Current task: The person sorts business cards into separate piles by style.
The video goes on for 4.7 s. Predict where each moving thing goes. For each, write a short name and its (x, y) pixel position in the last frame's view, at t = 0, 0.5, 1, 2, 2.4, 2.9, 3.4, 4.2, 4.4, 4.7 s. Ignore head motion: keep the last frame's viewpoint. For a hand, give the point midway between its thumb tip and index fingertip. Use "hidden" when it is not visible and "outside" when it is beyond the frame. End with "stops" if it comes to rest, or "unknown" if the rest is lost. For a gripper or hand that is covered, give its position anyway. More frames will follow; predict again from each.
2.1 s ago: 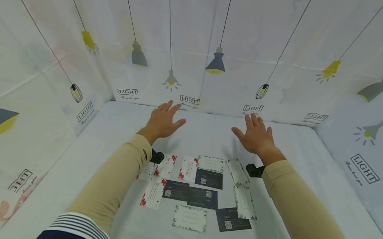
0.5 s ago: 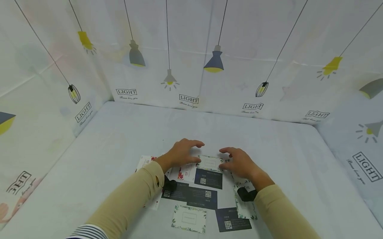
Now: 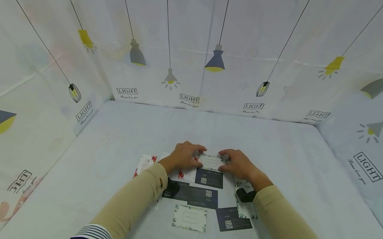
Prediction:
white card with green leaf border: (211, 163) (211, 162) (210, 161) (210, 153) (204, 147) (193, 141) (186, 138) (178, 136) stops
left hand: (210, 156) (209, 156) (210, 156) (208, 149) (202, 144) (191, 138) (184, 135) (177, 133) stops
right hand: (223, 159) (222, 160) (222, 158) (223, 152) (219, 147) (207, 142) (199, 138) (191, 137) stops

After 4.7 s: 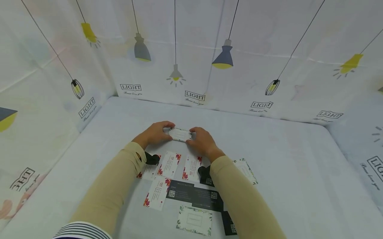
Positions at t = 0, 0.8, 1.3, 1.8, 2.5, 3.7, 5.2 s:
left hand: (179, 132) (176, 129) (176, 128) (177, 128) (187, 127) (227, 153) (238, 161)

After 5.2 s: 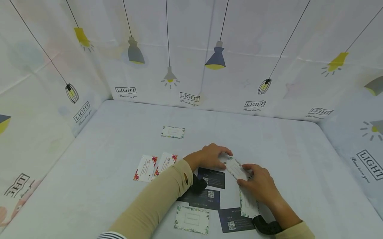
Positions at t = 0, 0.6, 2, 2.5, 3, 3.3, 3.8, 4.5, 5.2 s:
white card with green leaf border: (236, 169) (235, 170) (234, 170) (234, 170) (234, 168) (234, 165) (231, 162) (223, 158) (208, 152)
left hand: (234, 160) (233, 163) (231, 163) (231, 163) (231, 162) (230, 159) (227, 155) (219, 153) (203, 146)
right hand: (244, 172) (243, 171) (243, 171) (244, 172) (245, 170) (245, 168) (244, 165) (238, 161) (221, 153)

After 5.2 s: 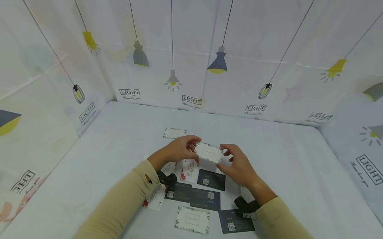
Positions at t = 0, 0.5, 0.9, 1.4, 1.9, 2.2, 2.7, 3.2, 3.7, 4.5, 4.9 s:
white card with green leaf border: (209, 153) (201, 146) (191, 141) (182, 137) (178, 134) (176, 135) stops
left hand: (205, 148) (198, 142) (188, 138) (180, 135) (175, 132) (174, 132) stops
right hand: (222, 154) (216, 148) (206, 143) (197, 138) (192, 135) (190, 135) stops

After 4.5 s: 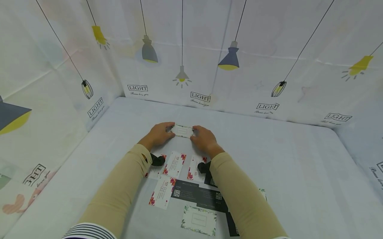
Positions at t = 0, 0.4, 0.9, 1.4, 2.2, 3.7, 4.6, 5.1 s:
white card with green leaf border: (263, 194) (263, 194) (263, 194) (263, 194) (263, 194) (261, 202) stops
right hand: (197, 131) (197, 131) (198, 131) (212, 134) (244, 175) (261, 196) stops

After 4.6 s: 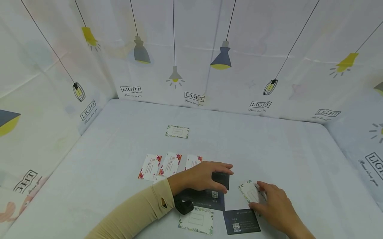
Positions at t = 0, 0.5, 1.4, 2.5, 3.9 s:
white card with green leaf border: (251, 195) (251, 195) (250, 195) (247, 196) (240, 185)
left hand: (234, 180) (236, 181) (237, 183) (242, 183) (235, 179)
right hand: (257, 191) (256, 191) (254, 191) (250, 186) (248, 184)

